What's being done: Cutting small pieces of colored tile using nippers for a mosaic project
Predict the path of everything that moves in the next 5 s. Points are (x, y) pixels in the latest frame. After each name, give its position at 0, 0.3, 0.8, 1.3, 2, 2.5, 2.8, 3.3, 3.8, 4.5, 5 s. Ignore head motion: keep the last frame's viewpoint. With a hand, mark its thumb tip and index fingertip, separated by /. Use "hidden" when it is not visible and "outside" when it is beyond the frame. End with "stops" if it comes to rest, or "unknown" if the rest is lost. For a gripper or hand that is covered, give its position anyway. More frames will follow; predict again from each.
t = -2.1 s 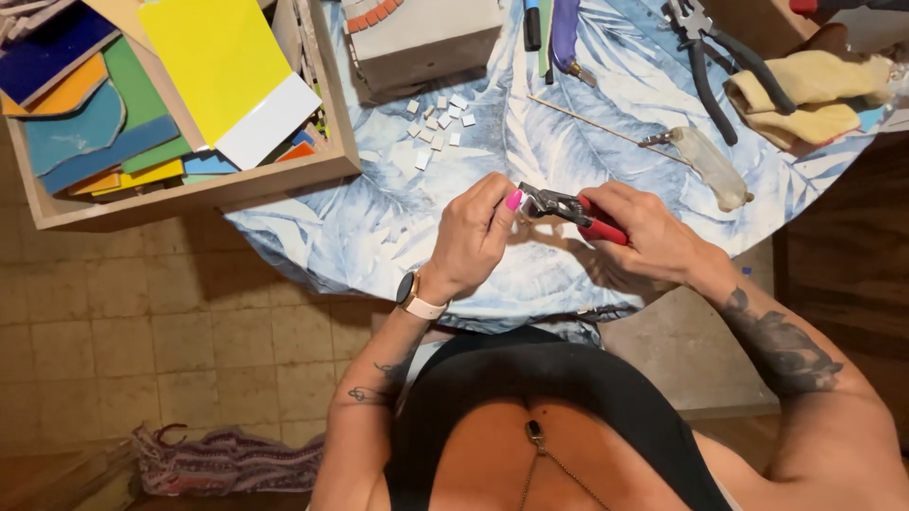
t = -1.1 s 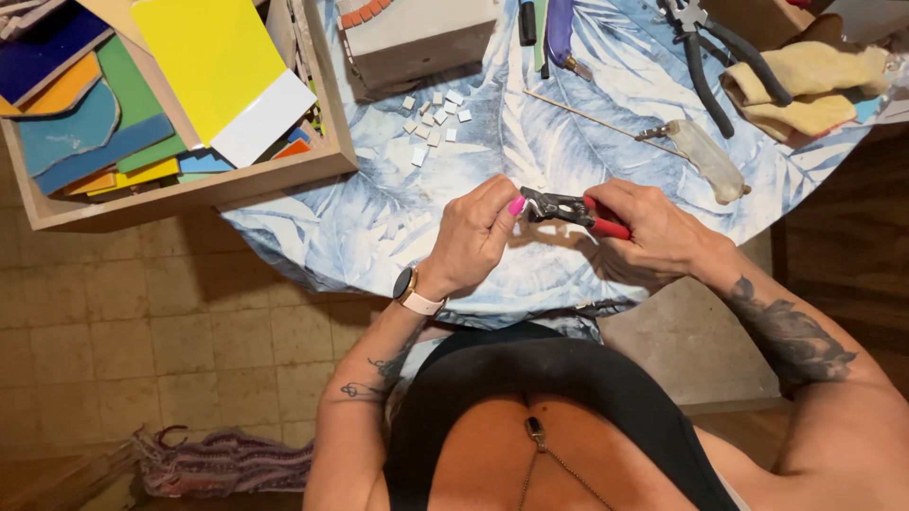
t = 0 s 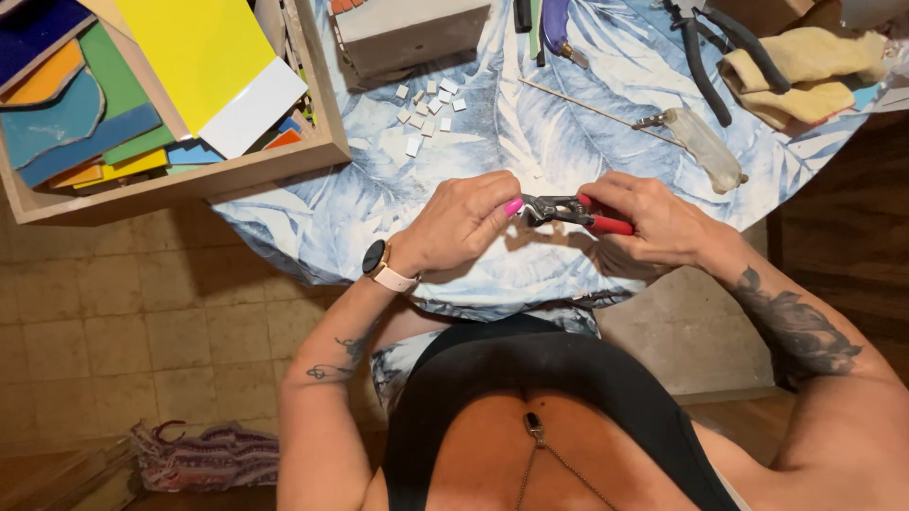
red-handled tile nippers: (574, 212) (574, 213) (574, 212) (574, 215) (602, 165) (612, 141) (615, 135) (639, 146) (601, 169) (592, 149) (601, 147)
small white tile piece: (521, 209) (522, 209) (522, 209) (523, 209) (540, 206) hidden hidden hidden (546, 196) hidden hidden
left hand: (514, 204)/(521, 209) (513, 205)/(524, 208) (513, 202)/(526, 204) (514, 203)/(533, 205) (532, 205)/(513, 232) (597, 241)/(620, 221) (634, 293)/(668, 266) (617, 195)/(547, 197) (538, 194)/(536, 223) (506, 170)/(513, 203) (499, 148)/(495, 181)
right hand: (604, 233)/(579, 199) (599, 236)/(577, 203) (600, 237)/(573, 196) (601, 235)/(581, 213) (544, 216)/(551, 181) (611, 211)/(601, 200) (592, 192)/(585, 183) (569, 193)/(585, 182) (544, 201)/(561, 172) (570, 182)/(572, 157) (593, 183)/(594, 182)

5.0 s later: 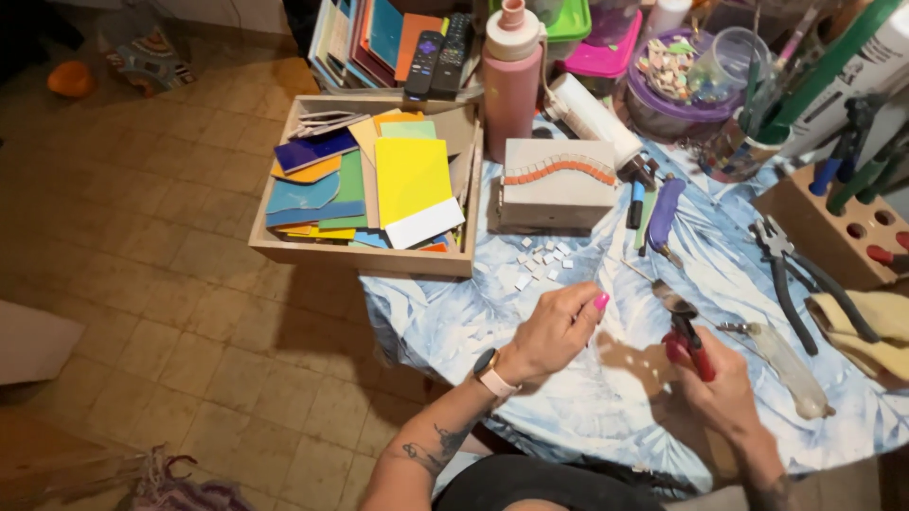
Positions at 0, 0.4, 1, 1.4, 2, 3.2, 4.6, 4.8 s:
red-handled tile nippers: (685, 329) (667, 316) (650, 320) (650, 324) (649, 329) (661, 358) (655, 351) (653, 346)
small white tile piece: hidden hidden (608, 293) (610, 299) (609, 304) (615, 336) (612, 328) (613, 323)
left hand: (602, 297)/(590, 321) (600, 273)/(580, 294) (601, 284)/(589, 306) (606, 290)/(593, 310) (607, 296)/(596, 315) (613, 327)/(595, 340) (607, 324)/(592, 328) (605, 322)/(590, 326)
right hand: (672, 357)/(673, 357) (693, 344)/(682, 312) (671, 350)/(668, 313) (675, 359)/(670, 318) (675, 363)/(669, 323) (675, 382)/(666, 349) (676, 379)/(663, 357) (673, 379)/(662, 355)

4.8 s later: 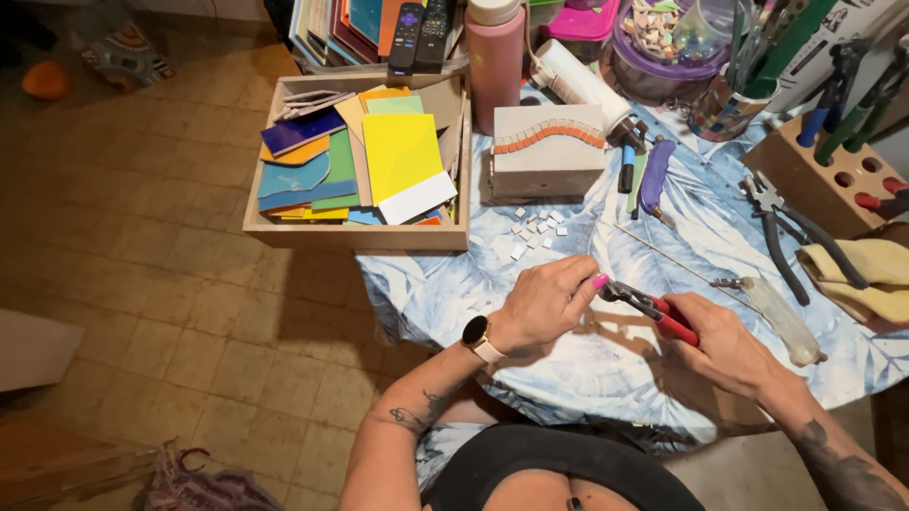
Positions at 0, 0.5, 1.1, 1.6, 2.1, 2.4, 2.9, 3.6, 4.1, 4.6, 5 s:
red-handled tile nippers: (649, 305) (643, 293) (635, 288) (642, 296) (651, 296) (649, 297) (651, 297) (650, 297) (655, 304) stops
small white tile piece: (608, 281) (602, 266) (597, 262) (605, 270) (609, 274) (606, 275) (607, 270) (605, 272) (610, 279) (612, 285) (609, 287)
left hand: (601, 280)/(586, 286) (596, 261)/(586, 278) (592, 252)/(584, 271) (599, 260)/(588, 280) (607, 265)/(596, 277) (605, 266)/(594, 278) (599, 265)/(592, 283) (599, 269)/(592, 285) (602, 276)/(596, 292) stops
right hand: (669, 335)/(658, 314) (661, 318)/(653, 296) (665, 326)/(650, 279) (659, 317)/(656, 293) (671, 321)/(663, 281) (675, 327)/(662, 283) (676, 326)/(664, 289) (677, 329)/(665, 285) (676, 335)/(669, 294) (677, 339)/(668, 307) (682, 341)/(664, 293)

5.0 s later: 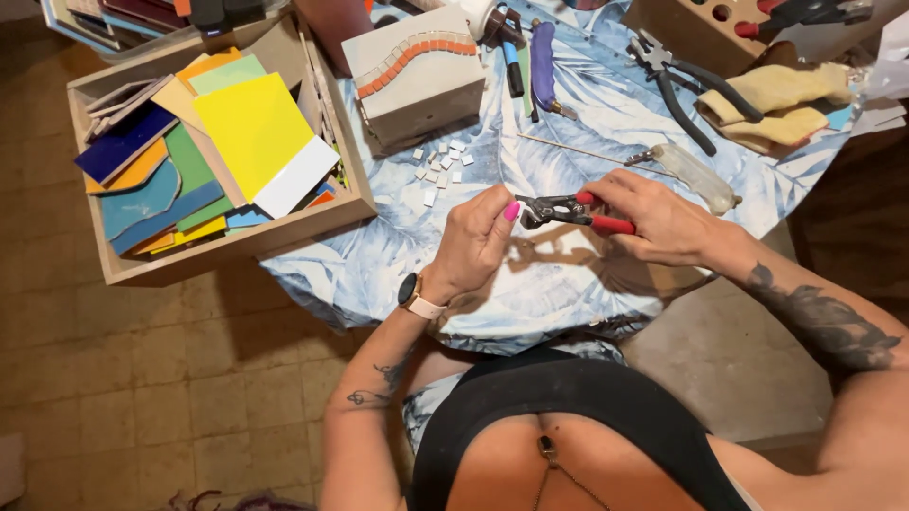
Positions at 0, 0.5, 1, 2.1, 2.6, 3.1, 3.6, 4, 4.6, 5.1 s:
red-handled tile nippers: (572, 212) (571, 212) (573, 220) (581, 233) (581, 232) (575, 230) (580, 233) (585, 213) (570, 218) (573, 213)
small white tile piece: (520, 209) (516, 211) (520, 217) (529, 233) (524, 233) (521, 229) (523, 234) (520, 230) (509, 229) (520, 233)
left hand: (513, 205)/(510, 222) (509, 207)/(506, 224) (512, 213)/(509, 230) (524, 227)/(521, 242) (521, 227)/(516, 243) (516, 223)/(510, 241) (518, 227)/(513, 245) (517, 225)/(516, 243) (501, 213)/(510, 245) (513, 218)/(522, 241)
right hand: (608, 234)/(579, 193) (610, 236)/(581, 194) (605, 243)/(587, 211) (613, 255)/(597, 227) (616, 256)/(588, 218) (611, 255)/(581, 214) (611, 256)/(591, 227) (594, 246)/(584, 219) (510, 233)/(521, 224) (515, 238)/(534, 221)

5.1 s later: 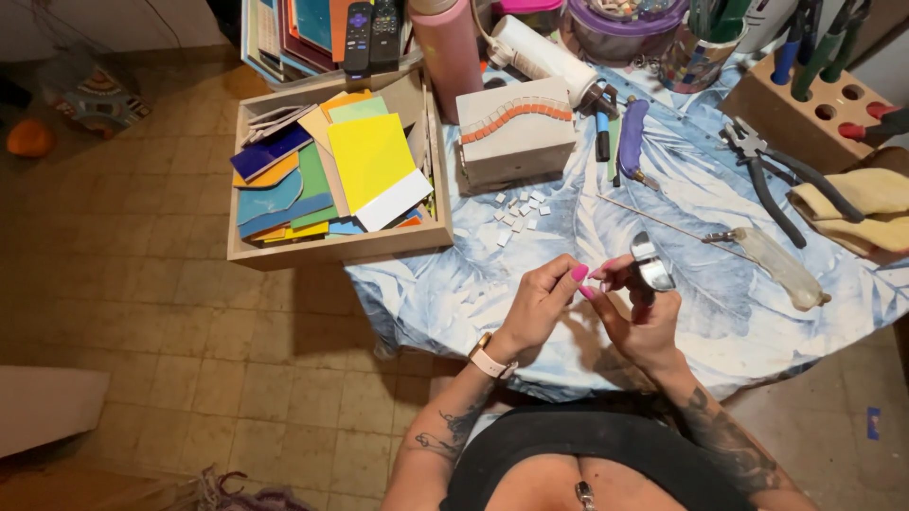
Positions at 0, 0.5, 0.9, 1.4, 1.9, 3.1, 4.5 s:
red-handled tile nippers: (646, 273) (634, 267) (676, 245) (680, 257) (649, 242) (632, 270) (632, 272)
small white tile piece: (591, 281) (592, 277) (583, 268) hidden hidden (585, 253) (583, 256)
left hand: (586, 265)/(591, 289) (584, 268)/(583, 286) (573, 262)/(586, 255) (569, 241)/(590, 247) (580, 238)/(570, 265) (581, 244)/(570, 257) (580, 247)/(572, 262)
right hand: (584, 285)/(606, 273) (585, 287)/(601, 268) (592, 261)/(618, 235) (593, 256)/(625, 230) (603, 266)/(618, 242) (646, 297)/(638, 265) (649, 299)/(642, 264)

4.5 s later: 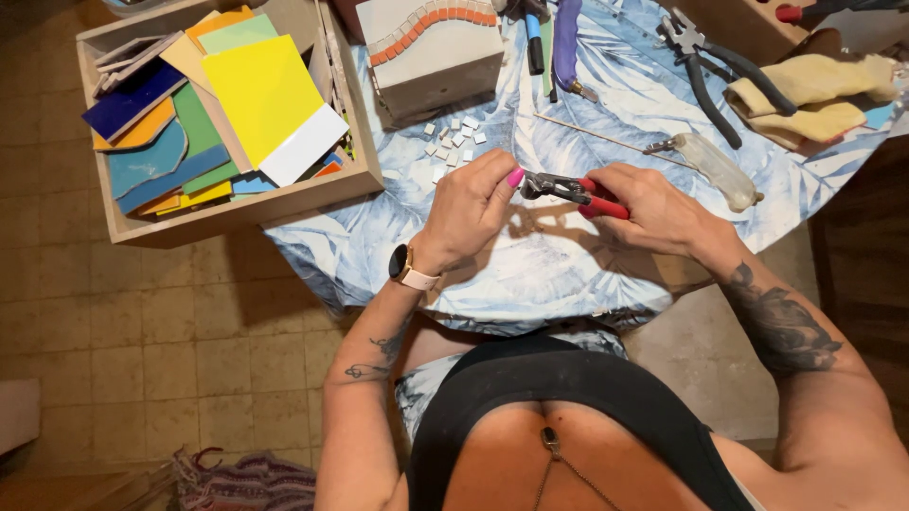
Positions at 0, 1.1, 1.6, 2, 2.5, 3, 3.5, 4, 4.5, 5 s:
red-handled tile nippers: (575, 192) (580, 197) (587, 202) (589, 206) stops
small white tile piece: (521, 182) (526, 189) (535, 194) (536, 197) (541, 201) stops
left hand: (517, 172)/(511, 189) (520, 177)/(516, 196) (526, 185)/(523, 201) (530, 188)/(526, 204) (535, 193)/(531, 209) stops
right hand: (594, 218)/(585, 182) (604, 225)/(588, 192) (609, 229)/(594, 198) stops

